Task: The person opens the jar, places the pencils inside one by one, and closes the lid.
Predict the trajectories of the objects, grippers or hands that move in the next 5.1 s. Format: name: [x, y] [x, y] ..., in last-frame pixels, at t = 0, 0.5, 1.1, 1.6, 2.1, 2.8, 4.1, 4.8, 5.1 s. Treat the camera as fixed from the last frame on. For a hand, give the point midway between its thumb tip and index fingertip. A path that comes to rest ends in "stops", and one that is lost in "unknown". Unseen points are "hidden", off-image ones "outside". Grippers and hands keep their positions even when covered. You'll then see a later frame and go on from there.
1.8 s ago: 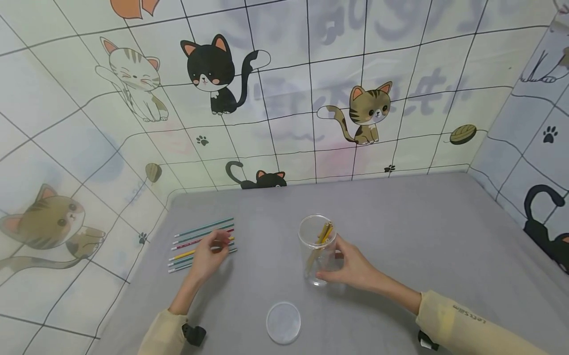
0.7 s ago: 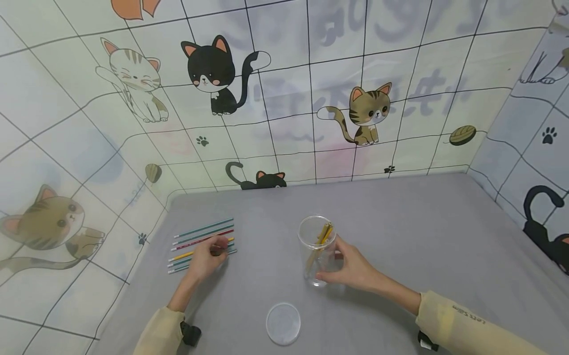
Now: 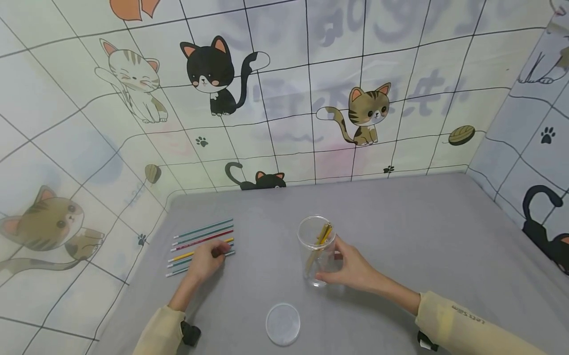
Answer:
dark green pencil: [201, 264] [200, 267] [203, 268] [210, 268] [218, 264] [231, 258] [259, 233] [276, 213] [285, 203]
left hand: [230, 254] [227, 251] [229, 245] [233, 240] [237, 235] [246, 227] [268, 197] [284, 177] [292, 168]

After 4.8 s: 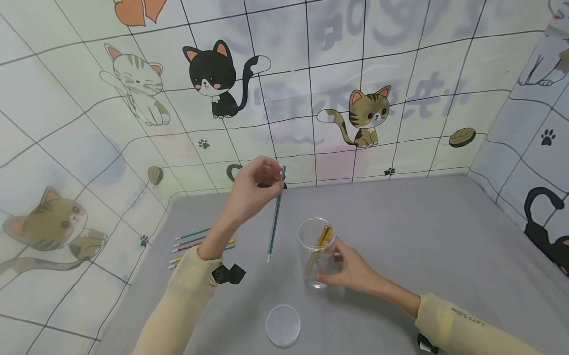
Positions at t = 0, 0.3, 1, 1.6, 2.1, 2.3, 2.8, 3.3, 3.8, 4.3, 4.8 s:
dark green pencil: [276, 214] [285, 205] [300, 189] [310, 196] [314, 209] [314, 213] [314, 225] [314, 237] [309, 250] stops
left hand: [284, 179] [292, 169] [303, 153] [311, 161] [314, 177] [314, 181] [315, 192] [315, 198] [297, 194] [274, 214] [265, 222]

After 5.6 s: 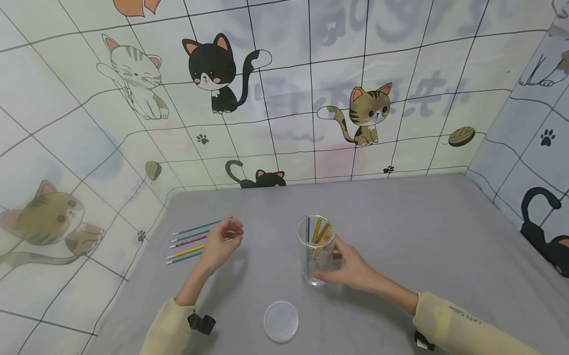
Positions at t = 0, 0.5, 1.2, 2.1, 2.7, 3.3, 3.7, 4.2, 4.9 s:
teal pencil: [201, 252] [201, 252] [201, 252] [201, 252] [200, 256] [199, 257] [201, 258] [210, 254] [225, 246]
left hand: [245, 233] [236, 236] [227, 238] [226, 241] [229, 247] [227, 240] [228, 236] [234, 228] [243, 217]

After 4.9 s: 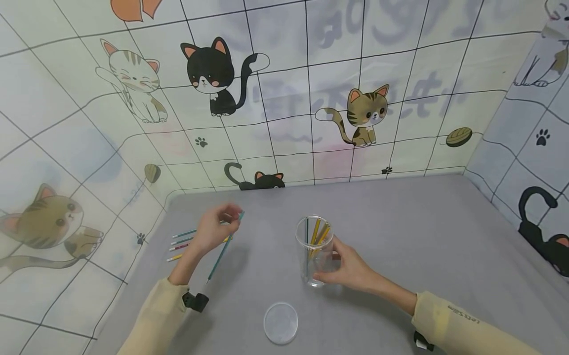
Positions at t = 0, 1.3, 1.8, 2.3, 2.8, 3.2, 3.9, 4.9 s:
teal pencil: [224, 248] [256, 228] [269, 217] [281, 206] [296, 192] [301, 188] [309, 213] [313, 248]
left hand: [243, 219] [265, 190] [275, 177] [286, 165] [295, 151] [299, 145] [310, 176] [308, 185]

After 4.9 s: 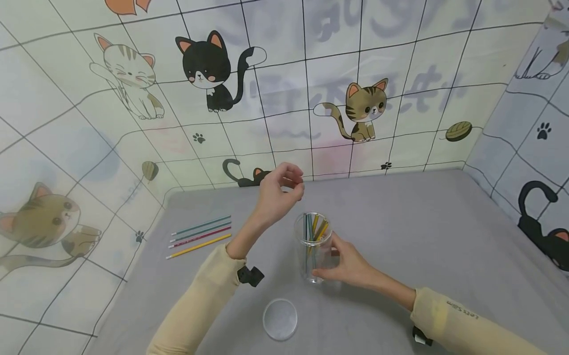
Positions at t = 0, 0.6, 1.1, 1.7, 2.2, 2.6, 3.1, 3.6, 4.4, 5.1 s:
left hand: [306, 181] [277, 195] [266, 207] [254, 215] [241, 219] [235, 222] [230, 224] [224, 226] [222, 230] [225, 233]

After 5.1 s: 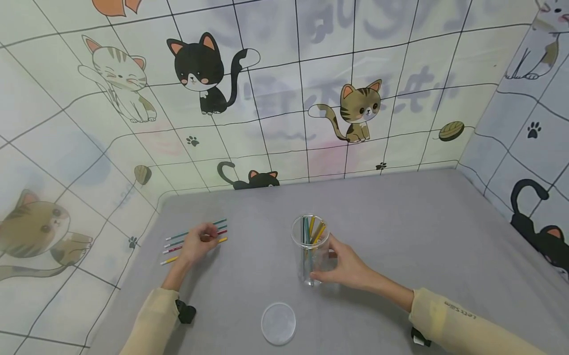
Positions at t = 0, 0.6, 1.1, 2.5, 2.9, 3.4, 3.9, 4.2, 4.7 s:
yellow pencil: [194, 251] [194, 252] [195, 253] [228, 253] [239, 250] [248, 244] [254, 238] [262, 226] [276, 202]
left hand: [220, 236] [223, 241] [222, 239] [247, 221] [253, 215] [257, 206] [262, 197] [266, 183] [269, 160]

